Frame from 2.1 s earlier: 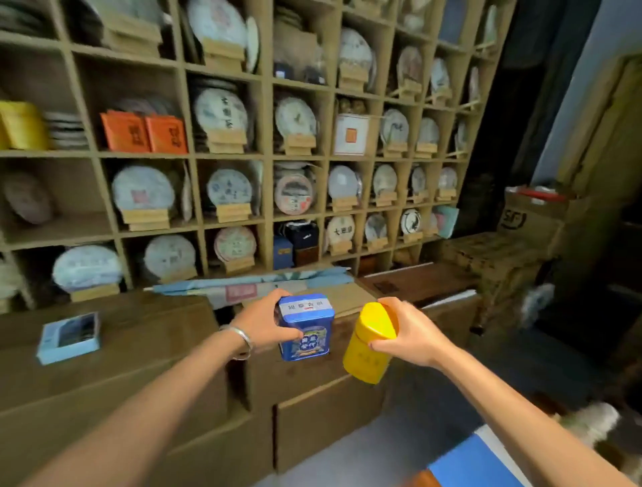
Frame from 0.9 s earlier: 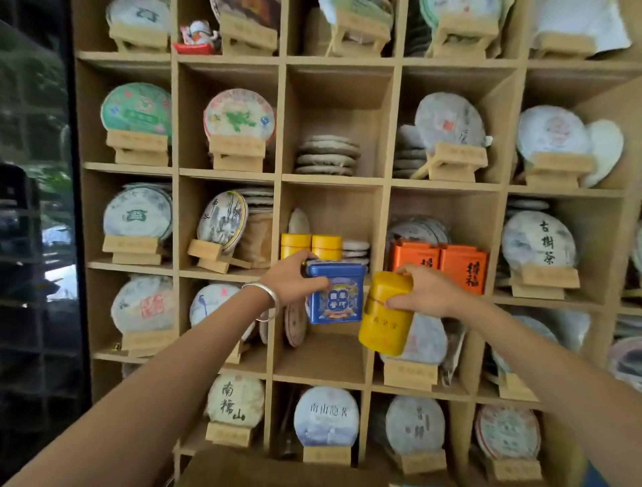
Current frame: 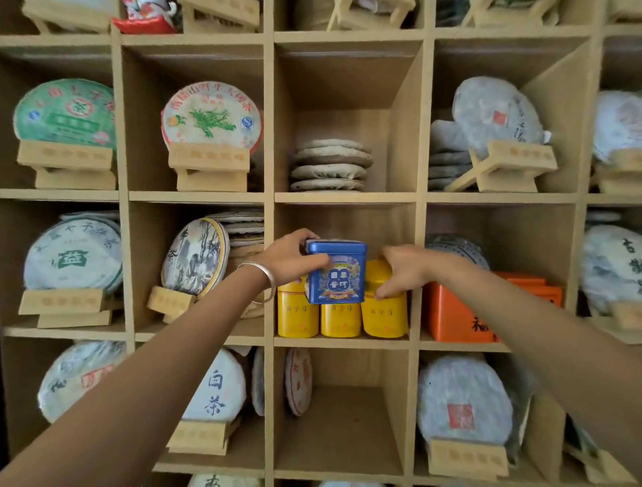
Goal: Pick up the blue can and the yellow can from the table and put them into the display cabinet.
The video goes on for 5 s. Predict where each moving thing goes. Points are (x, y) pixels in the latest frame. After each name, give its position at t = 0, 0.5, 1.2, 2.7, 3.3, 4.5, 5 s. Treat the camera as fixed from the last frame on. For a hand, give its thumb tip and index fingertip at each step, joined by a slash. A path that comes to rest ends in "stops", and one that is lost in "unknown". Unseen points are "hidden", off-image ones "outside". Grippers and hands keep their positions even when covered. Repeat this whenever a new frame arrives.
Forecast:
blue square tea tin: (336, 271) (344, 258) (345, 236) (343, 251) stops
left hand: (329, 262)/(322, 245) (336, 247)/(329, 230) (339, 229)/(325, 209) (333, 257)/(320, 237) (333, 262)/(320, 241) (328, 262)/(313, 234) (308, 262)/(293, 227)
right hand: (371, 296)/(380, 265) (376, 299)/(391, 280) (357, 249)/(368, 222) (344, 254)/(358, 244) (344, 259)/(356, 246) (351, 259)/(369, 241) (370, 260)/(388, 237)

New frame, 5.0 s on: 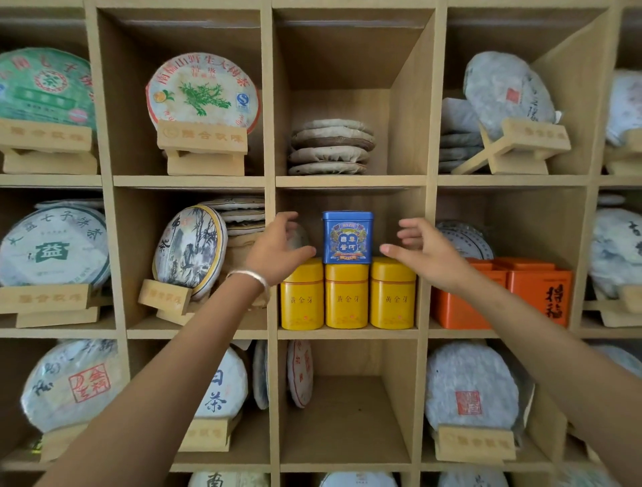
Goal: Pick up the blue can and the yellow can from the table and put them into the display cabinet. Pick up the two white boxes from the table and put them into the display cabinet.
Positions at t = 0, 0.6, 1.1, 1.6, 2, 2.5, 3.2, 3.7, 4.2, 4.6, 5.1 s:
left hand: (314, 250)/(296, 213) (387, 376)/(383, 340) (392, 356)/(384, 321) (388, 357)/(380, 324) (430, 423)/(423, 400) outside unknown
right hand: (381, 247)/(396, 223) (411, 370)/(402, 337) (413, 359)/(410, 329) (415, 360)/(412, 329) (465, 417)/(462, 385) unknown

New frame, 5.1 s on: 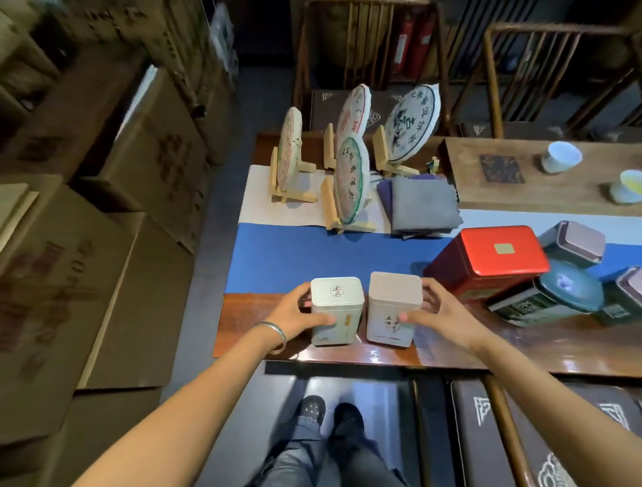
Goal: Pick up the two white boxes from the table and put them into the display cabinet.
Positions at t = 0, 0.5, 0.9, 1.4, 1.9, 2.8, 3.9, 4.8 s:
greenish-white tea box: (336, 310) (236, 308) outside hidden hidden hidden hidden hidden
pinkish-white tea box: (393, 308) (293, 272) (32, 377) hidden hidden hidden hidden hidden
left hand: (334, 320)/(326, 286) (223, 309)/(212, 288) outside unknown
right hand: (404, 323)/(406, 292) (297, 264)/(289, 246) outside unknown

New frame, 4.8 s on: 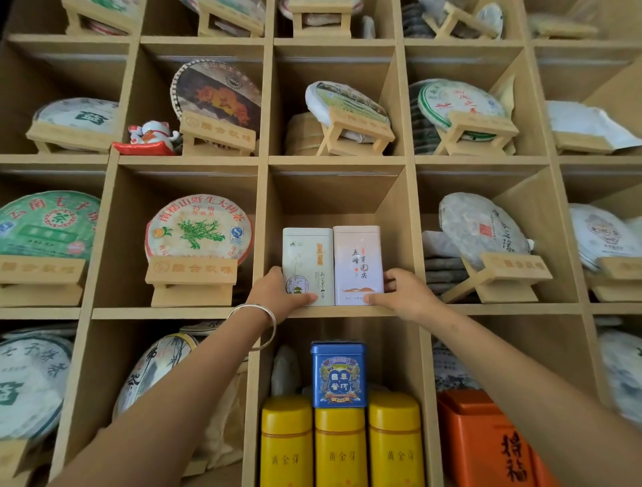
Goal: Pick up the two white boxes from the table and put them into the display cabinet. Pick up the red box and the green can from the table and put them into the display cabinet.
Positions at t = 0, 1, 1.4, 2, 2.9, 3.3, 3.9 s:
left hand: (315, 295)/(292, 279) (315, 295)/(291, 280) (315, 294)/(290, 278) (389, 313)/(386, 308) unknown
right hand: (363, 300)/(375, 284) (364, 298)/(373, 291) (364, 298)/(375, 290) (423, 331)/(425, 308) unknown

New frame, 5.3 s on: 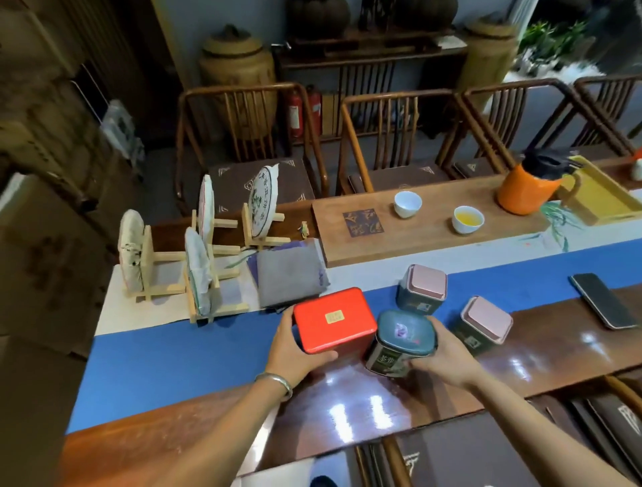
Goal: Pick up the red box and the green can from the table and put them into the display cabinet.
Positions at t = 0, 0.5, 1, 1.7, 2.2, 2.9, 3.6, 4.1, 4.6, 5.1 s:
large red tea box: (334, 328) (297, 358) outside hidden hidden hidden hidden hidden hidden hidden
green and white tea can: (399, 343) (370, 354) (180, 429) hidden hidden hidden hidden hidden hidden hidden
left hand: (341, 357)/(307, 306) (289, 338)/(267, 305) outside unknown
right hand: (408, 367)/(413, 325) (377, 356)/(372, 317) (154, 443)/(152, 384) unknown

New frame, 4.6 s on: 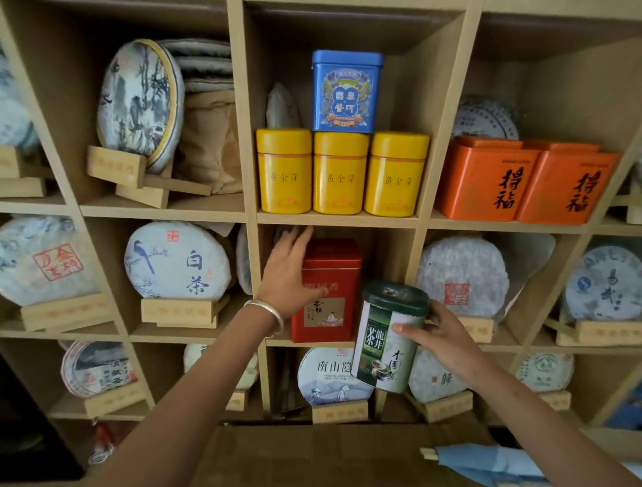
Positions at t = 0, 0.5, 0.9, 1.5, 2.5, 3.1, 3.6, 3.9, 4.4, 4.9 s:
large red tea box: (326, 292) (320, 292) (307, 290) (304, 291) (302, 292) stops
green and white tea can: (388, 336) (386, 342) (382, 341) (364, 316) (361, 305) (363, 304) (361, 302) stops
left hand: (329, 288)/(309, 225) (318, 284)/(336, 242) (303, 284)/(322, 245) (299, 284)/(320, 247) (310, 286)/(322, 245) (349, 288)/(360, 263) (350, 286)/(357, 263) (350, 287)/(357, 263) (350, 286)/(357, 262) (352, 278)/(359, 243)
right hand: (393, 327)/(403, 303) (390, 336)/(398, 306) (383, 335)/(391, 302) (363, 313)/(374, 290) (376, 304)/(393, 294) (384, 286)/(382, 273) (388, 281)/(381, 271) (386, 282)/(380, 270) (386, 283)/(381, 272) (376, 290)/(378, 260)

